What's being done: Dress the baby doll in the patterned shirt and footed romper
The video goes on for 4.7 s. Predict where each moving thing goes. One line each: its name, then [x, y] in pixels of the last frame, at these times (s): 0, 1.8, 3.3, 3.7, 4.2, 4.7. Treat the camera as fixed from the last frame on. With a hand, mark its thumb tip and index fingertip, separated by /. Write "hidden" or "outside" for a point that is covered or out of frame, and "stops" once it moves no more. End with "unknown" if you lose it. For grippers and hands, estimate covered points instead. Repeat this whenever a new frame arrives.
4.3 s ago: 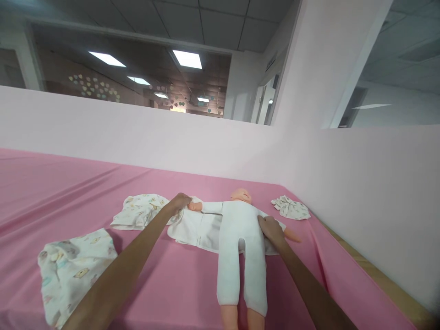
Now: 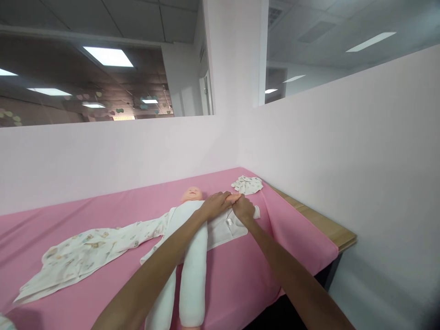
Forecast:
white patterned baby shirt: hidden [205, 220] [192, 230] stops
left hand: [232, 200]/[232, 198] [164, 228]/[164, 234] [183, 206]/[178, 212] [180, 202]/[181, 204] [182, 201]/[184, 202] [184, 202]/[186, 203]

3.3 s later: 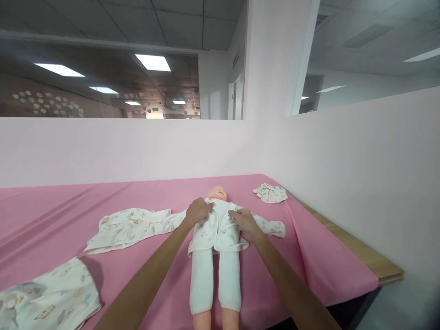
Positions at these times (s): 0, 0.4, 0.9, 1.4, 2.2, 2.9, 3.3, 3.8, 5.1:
left hand: [212, 203]/[206, 207] [208, 198]/[208, 200] [211, 198]/[212, 199] [212, 199]/[213, 200] [212, 198]/[215, 202] [209, 208]/[210, 209] [205, 211]/[208, 209] [208, 206]/[209, 210] [209, 213]/[213, 213]
right hand: [232, 209]/[235, 213] [224, 193]/[223, 193] [222, 191]/[221, 193] [219, 195]/[215, 198] [216, 198]/[216, 206] [221, 208]/[219, 205] [225, 203]/[223, 208] [223, 203]/[220, 206] [217, 210]/[212, 208]

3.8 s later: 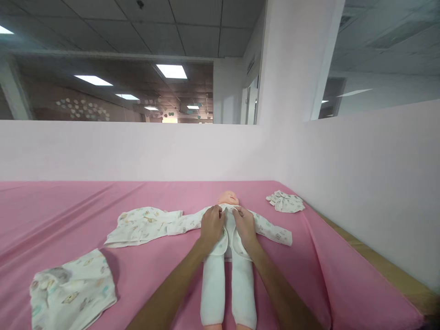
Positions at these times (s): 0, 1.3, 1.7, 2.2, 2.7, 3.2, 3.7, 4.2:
left hand: [220, 212]/[221, 216] [221, 219]/[224, 219] [227, 216]/[225, 220] [226, 213]/[223, 219] [226, 212]/[225, 216] [222, 228]/[223, 230] stops
right hand: [235, 210]/[231, 212] [229, 216]/[224, 214] [228, 215]/[222, 212] [231, 217]/[225, 209] [229, 217]/[228, 210] [233, 228]/[232, 225] [237, 237]/[234, 237] [243, 232]/[243, 232]

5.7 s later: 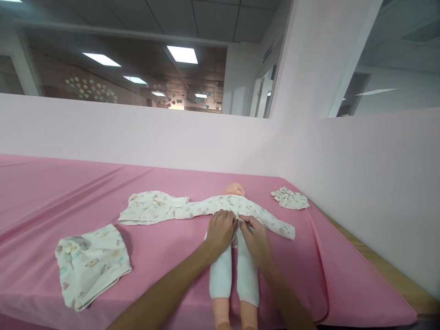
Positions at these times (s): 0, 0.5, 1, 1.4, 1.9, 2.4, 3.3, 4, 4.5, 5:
baby doll: [235, 231] [235, 231] [235, 231] [235, 231] [235, 231] [235, 230] [236, 216] [238, 217] [253, 225] [253, 225]
white patterned baby shirt: [235, 211] [235, 212] [234, 213] [235, 212] [238, 213] [242, 217] [255, 202] stops
patterned footed romper: [290, 199] [290, 199] [290, 199] [290, 199] [290, 199] [290, 199] [293, 197] [282, 170] [297, 212] [301, 281]
right hand: [242, 221]/[237, 217] [240, 223]/[235, 218] [238, 225]/[231, 226] [240, 225]/[236, 215] [241, 228]/[237, 218] [250, 210]/[247, 215] [274, 201]/[272, 203] [302, 148]/[299, 135] [366, 139]/[352, 133] [276, 232]/[263, 213]

